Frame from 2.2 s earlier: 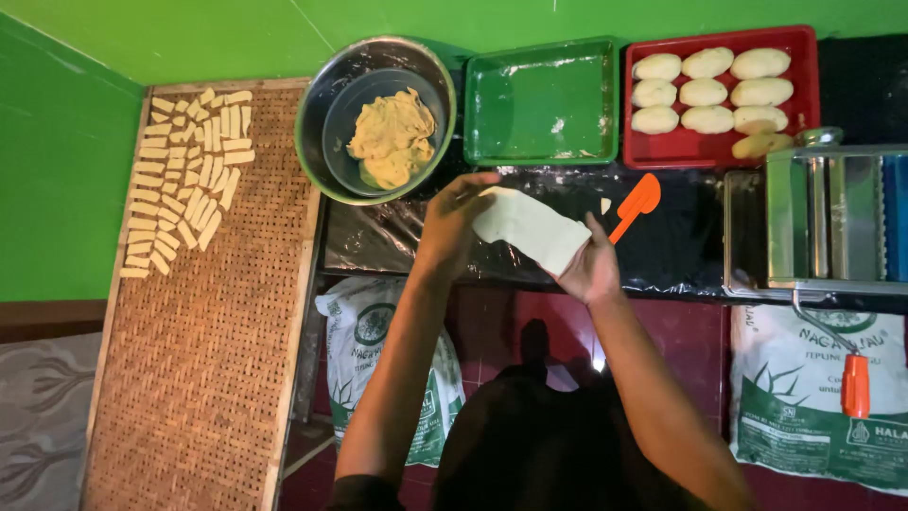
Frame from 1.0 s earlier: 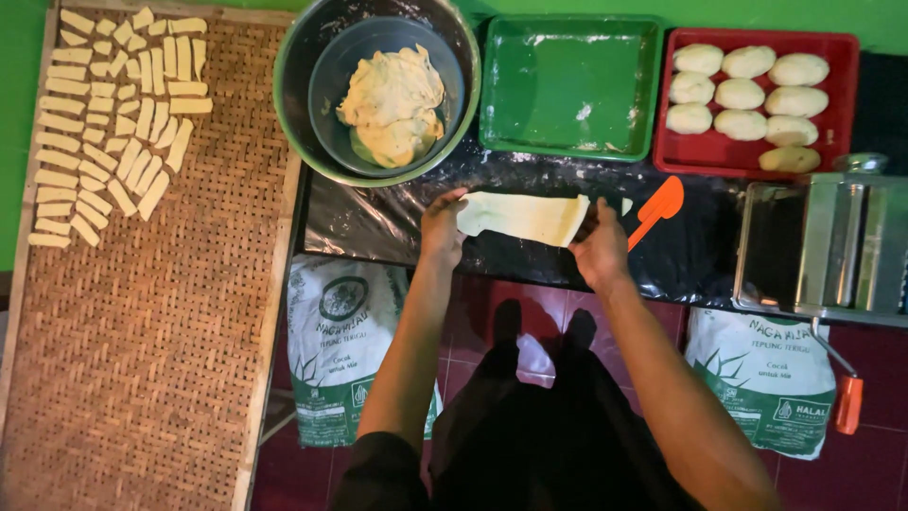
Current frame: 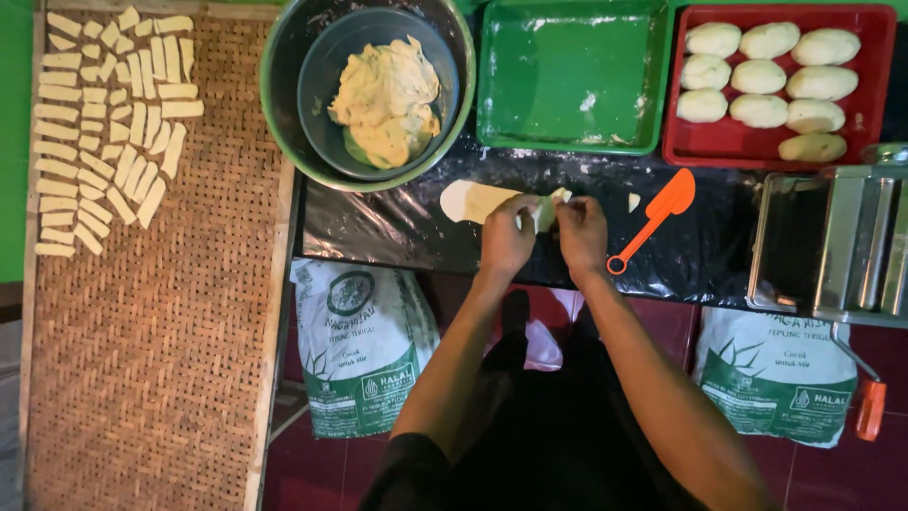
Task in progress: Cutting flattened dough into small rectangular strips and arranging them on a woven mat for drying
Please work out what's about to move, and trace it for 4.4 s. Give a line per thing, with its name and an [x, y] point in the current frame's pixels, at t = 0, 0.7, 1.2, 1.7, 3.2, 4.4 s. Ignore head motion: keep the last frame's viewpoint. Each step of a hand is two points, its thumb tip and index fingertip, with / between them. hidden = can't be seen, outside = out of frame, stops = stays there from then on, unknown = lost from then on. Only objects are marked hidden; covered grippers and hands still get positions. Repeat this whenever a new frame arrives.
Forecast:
flattened dough sheet: [504, 204] [523, 209] [532, 221] [527, 219] [525, 222] [529, 235]
left hand: [526, 216]/[539, 203] [521, 219]/[536, 206] [523, 231]/[532, 217] [448, 211]/[439, 201] [451, 196]/[447, 181] [446, 241]/[443, 231]
right hand: [555, 205]/[564, 207] [590, 210]/[594, 206] [608, 212]/[609, 217] [599, 225]/[608, 210] [586, 239]/[597, 218] [628, 259]/[647, 245]

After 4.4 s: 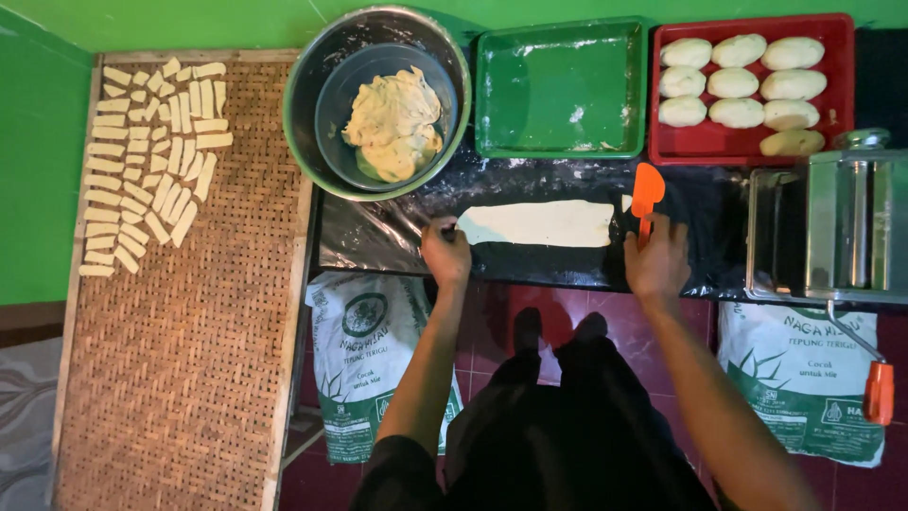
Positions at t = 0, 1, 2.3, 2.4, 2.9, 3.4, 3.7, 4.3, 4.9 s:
orange plastic spatula: [645, 203] [640, 239] [454, 221] [457, 222] [472, 259] [477, 222] [467, 221] [469, 223] [482, 266]
left hand: [458, 231]/[455, 222] [501, 258]/[492, 235] [461, 250]/[461, 234] [464, 248]/[462, 236] [468, 248]/[465, 232] [474, 245]/[466, 222] stops
right hand: [631, 237]/[648, 222] [651, 273]/[651, 250] [469, 246]/[471, 214] [474, 244]/[475, 216] [488, 281]/[488, 252] [495, 244]/[491, 212] [485, 240]/[481, 209] [486, 237]/[485, 216] [500, 279]/[494, 260]

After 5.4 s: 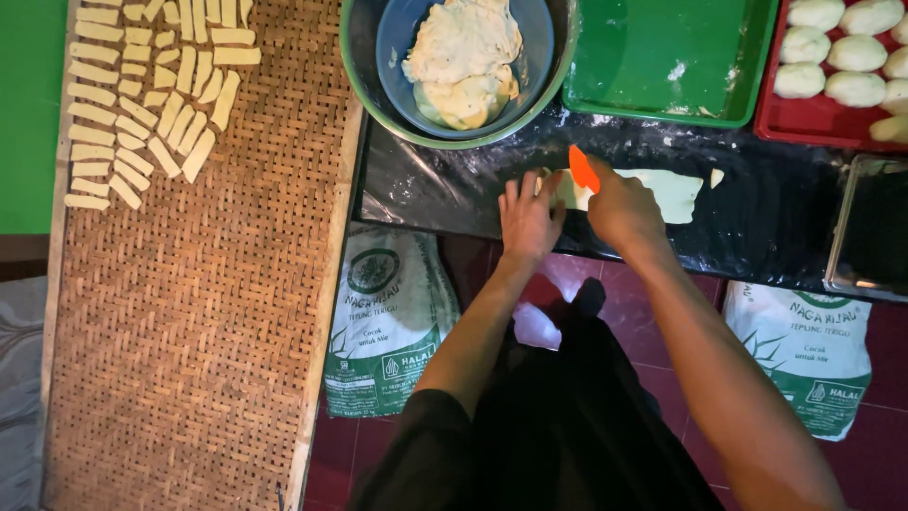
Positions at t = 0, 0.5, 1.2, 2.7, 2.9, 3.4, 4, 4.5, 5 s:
orange plastic spatula: [585, 173] [574, 171] [581, 214] [603, 177] [599, 180] [610, 221] [638, 193] [624, 183] [622, 189]
left hand: [562, 208]/[559, 179] [561, 208]/[560, 178] [560, 211]/[557, 178] [581, 212]/[581, 183] [581, 212]/[582, 185] [583, 217]/[585, 182] [589, 221]/[589, 189] [598, 221]/[593, 182] [598, 219]/[599, 183]
right hand: [599, 197]/[588, 164] [594, 196]/[585, 166] [597, 234]/[590, 204] [619, 201]/[610, 171] [620, 201]/[609, 174] [630, 241]/[619, 211] [656, 220]/[644, 183] [640, 206]/[631, 173] [645, 210]/[631, 181]

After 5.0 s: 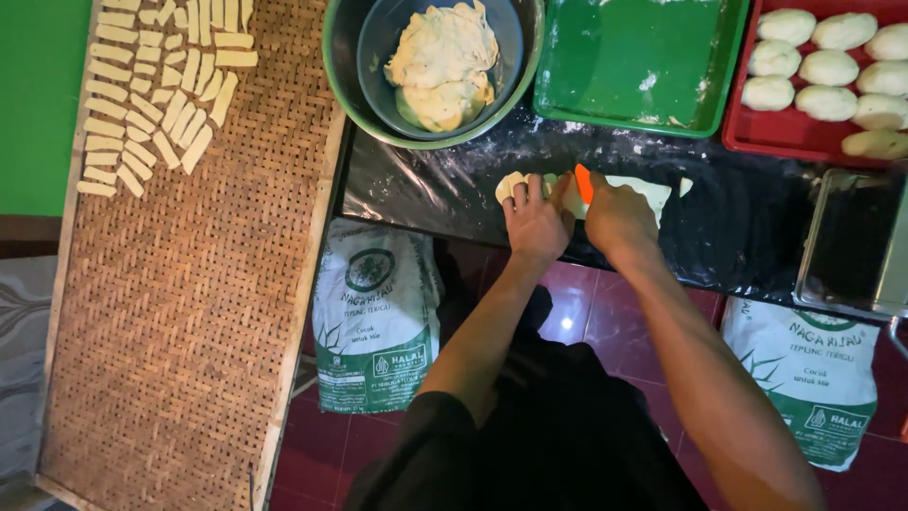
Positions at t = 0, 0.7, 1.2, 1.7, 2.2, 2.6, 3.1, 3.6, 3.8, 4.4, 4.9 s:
orange plastic spatula: [585, 186] [591, 229] [612, 186] [602, 178] [598, 175] [603, 200] [614, 235] [642, 204] [633, 184] [625, 180] [626, 207]
left hand: [565, 216]/[567, 181] [562, 216]/[564, 179] [583, 216]/[579, 179] [579, 216]/[580, 180] [579, 216]/[582, 181] [586, 218]/[583, 180] [585, 221]/[586, 183] [586, 218]/[587, 185] [592, 216]/[593, 181] [602, 218]/[603, 184] [603, 216]/[601, 181]
right hand: [604, 206]/[595, 179] [611, 251]/[598, 222] [629, 211]/[619, 178] [618, 201]/[608, 176] [617, 200]/[605, 170] [626, 221]/[612, 193] [635, 257]/[621, 228] [659, 235]/[650, 199] [649, 211]/[639, 177] [635, 206]/[632, 174] [648, 224]/[633, 201]

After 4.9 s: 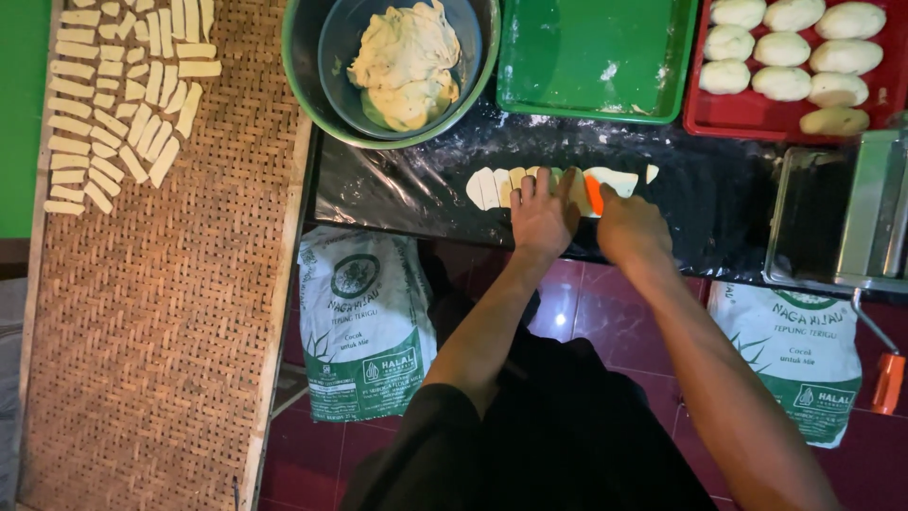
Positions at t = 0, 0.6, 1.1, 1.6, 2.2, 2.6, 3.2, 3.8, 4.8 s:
orange plastic spatula: [594, 197] [603, 235] [610, 171] [601, 170] [607, 212] [615, 240] [616, 177] [613, 182] [689, 203]
left hand: [574, 208]/[570, 173] [571, 208]/[567, 171] [588, 210]/[584, 173] [587, 211]/[583, 175] [585, 212]/[583, 173] [592, 213]/[583, 176] [597, 208]/[597, 174] [601, 209]/[599, 177] [586, 200]/[602, 165]
right hand: [616, 213]/[602, 191] [623, 253]/[611, 231] [629, 195]/[620, 162] [622, 195]/[608, 165] [628, 238]/[619, 209] [639, 266]/[623, 239] [634, 202]/[627, 173] [640, 198]/[624, 179] [712, 240]/[722, 188]

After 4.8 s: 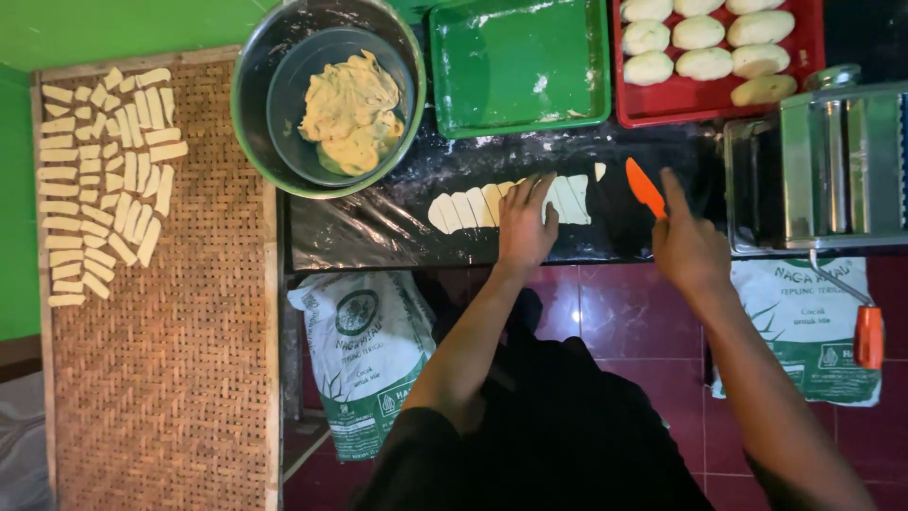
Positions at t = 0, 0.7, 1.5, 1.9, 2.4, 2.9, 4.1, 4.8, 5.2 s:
small rounded dough piece: [437, 214] [437, 214] [421, 231] [389, 240] [323, 261] [198, 310] hidden hidden [134, 272]
rectangular dough strip: [450, 213] [450, 213] [436, 219] [438, 230] [344, 256] [148, 305] [119, 271] stops
left hand: [549, 207]/[555, 173] [444, 223]/[436, 211] [419, 231]/[418, 228] [383, 237]/[384, 232] [325, 262]/[326, 245] [185, 304]/[193, 297] [108, 287]/[112, 288] [106, 306]/[107, 302] [142, 274]/[126, 262]
right hand: [667, 225]/[668, 176] [603, 201]/[605, 177] [444, 222]/[434, 204] [438, 227]/[439, 219] [349, 253]/[346, 244] [154, 295]/[146, 288] [137, 261]/[135, 257] [119, 258]/[117, 255] [150, 268]/[157, 264]

